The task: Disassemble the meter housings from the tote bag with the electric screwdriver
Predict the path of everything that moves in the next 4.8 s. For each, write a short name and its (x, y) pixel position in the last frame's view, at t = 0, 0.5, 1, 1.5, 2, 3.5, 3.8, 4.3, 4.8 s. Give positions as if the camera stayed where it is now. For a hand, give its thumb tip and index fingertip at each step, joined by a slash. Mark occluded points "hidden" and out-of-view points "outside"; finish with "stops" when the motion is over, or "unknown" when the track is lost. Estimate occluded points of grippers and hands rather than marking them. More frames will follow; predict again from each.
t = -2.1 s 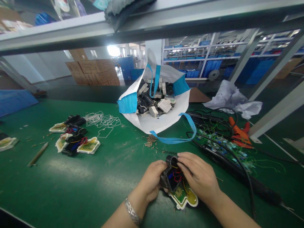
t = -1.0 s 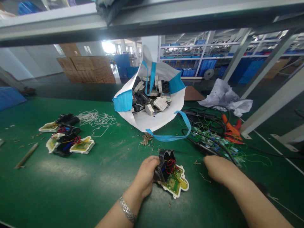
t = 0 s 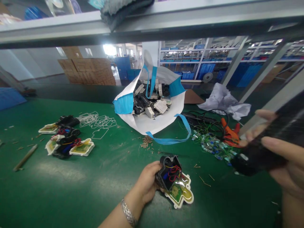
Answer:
opened black and white meter housing with circuit board: (174, 181) (176, 182) (175, 184) (166, 175) (163, 172) (157, 169) (155, 167) (162, 168) (165, 162)
black electric screwdriver: (278, 139) (243, 133) (232, 130) (205, 141) (269, 139) (222, 175) stops
thin white rubber gasket: hidden hidden (179, 188) (192, 196) (161, 164) hidden (172, 184) (167, 175) (169, 176)
left hand: (165, 168)/(166, 170) (167, 168)/(169, 169) (169, 169)/(172, 166) (160, 160)/(162, 157) (155, 157)/(158, 158) (151, 155)/(153, 152) (147, 152)/(149, 155) (152, 151)/(155, 156) (171, 188)/(177, 185)
right hand: (257, 136)/(259, 123) (217, 130)/(240, 117) (213, 127)/(224, 123) (195, 139)/(195, 129) (244, 133)/(250, 134) unknown

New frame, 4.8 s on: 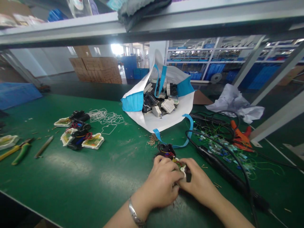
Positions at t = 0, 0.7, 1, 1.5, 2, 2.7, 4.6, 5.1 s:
opened black and white meter housing with circuit board: (173, 160) (175, 163) (179, 162) (185, 157) (185, 159) (184, 162) (181, 175) (181, 176)
thin white rubber gasket: (177, 174) (181, 177) (183, 178) (188, 183) (190, 219) hidden hidden hidden
left hand: (179, 185)/(185, 182) (175, 176)/(175, 180) (174, 177)/(175, 180) (187, 209)/(188, 210) (182, 205)/(180, 209) (154, 145)/(150, 135) (186, 203)/(187, 198) (187, 203)/(184, 202)
right hand: (179, 176)/(176, 163) (182, 178)/(181, 170) (189, 163)/(190, 165) (198, 152)/(193, 153) (198, 153)/(195, 160) (197, 155)/(192, 162) unknown

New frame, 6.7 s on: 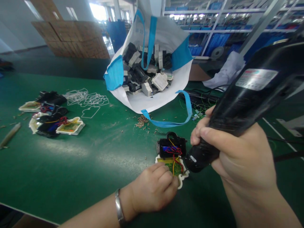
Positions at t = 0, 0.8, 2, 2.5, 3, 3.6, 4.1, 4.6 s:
opened black and white meter housing with circuit board: (171, 158) (168, 159) (168, 143) (82, 142) (57, 126) (67, 131) stops
black electric screwdriver: (240, 108) (201, 127) (226, 146) (227, 147) (227, 147) stops
left hand: (175, 184)/(175, 183) (177, 185)/(179, 181) (171, 152)/(169, 141) (77, 147)/(78, 142) (60, 127)/(37, 122) (178, 216)/(184, 172) (153, 119)/(154, 116) (214, 225)/(229, 215)
right hand: (200, 129)/(208, 116) (186, 135)/(193, 126) (224, 150)/(228, 149) unknown

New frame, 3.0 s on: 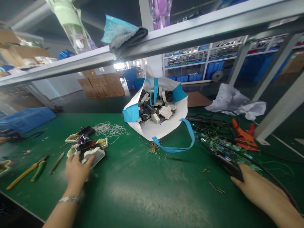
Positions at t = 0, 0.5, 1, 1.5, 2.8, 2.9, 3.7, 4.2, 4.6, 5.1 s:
opened black and white meter housing with circuit board: (91, 154) (98, 159) stops
black electric screwdriver: (237, 172) (237, 173) (238, 174) (237, 174) (231, 172) (230, 172) (246, 183) stops
closed black and white meter housing with label: (166, 112) (166, 112) (166, 112) (166, 112) (168, 114) (168, 111) (168, 161) (162, 163) (166, 169) (168, 170)
left hand: (93, 154)/(80, 151) outside/(193, 197) (162, 146)/(162, 142) outside (171, 114)/(171, 108) (171, 115)/(167, 105) (164, 160)/(166, 158) (155, 158)/(168, 164) (157, 162)/(174, 177) (160, 162)/(176, 176)

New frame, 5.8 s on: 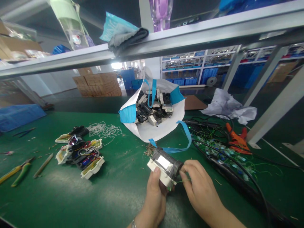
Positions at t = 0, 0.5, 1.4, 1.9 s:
left hand: (158, 166)/(163, 165) (163, 165)/(158, 160) (161, 163)/(157, 162) (162, 164)/(161, 163)
right hand: (184, 171)/(182, 175) (183, 168)/(181, 170) (183, 165)/(184, 174) (187, 161)/(191, 173)

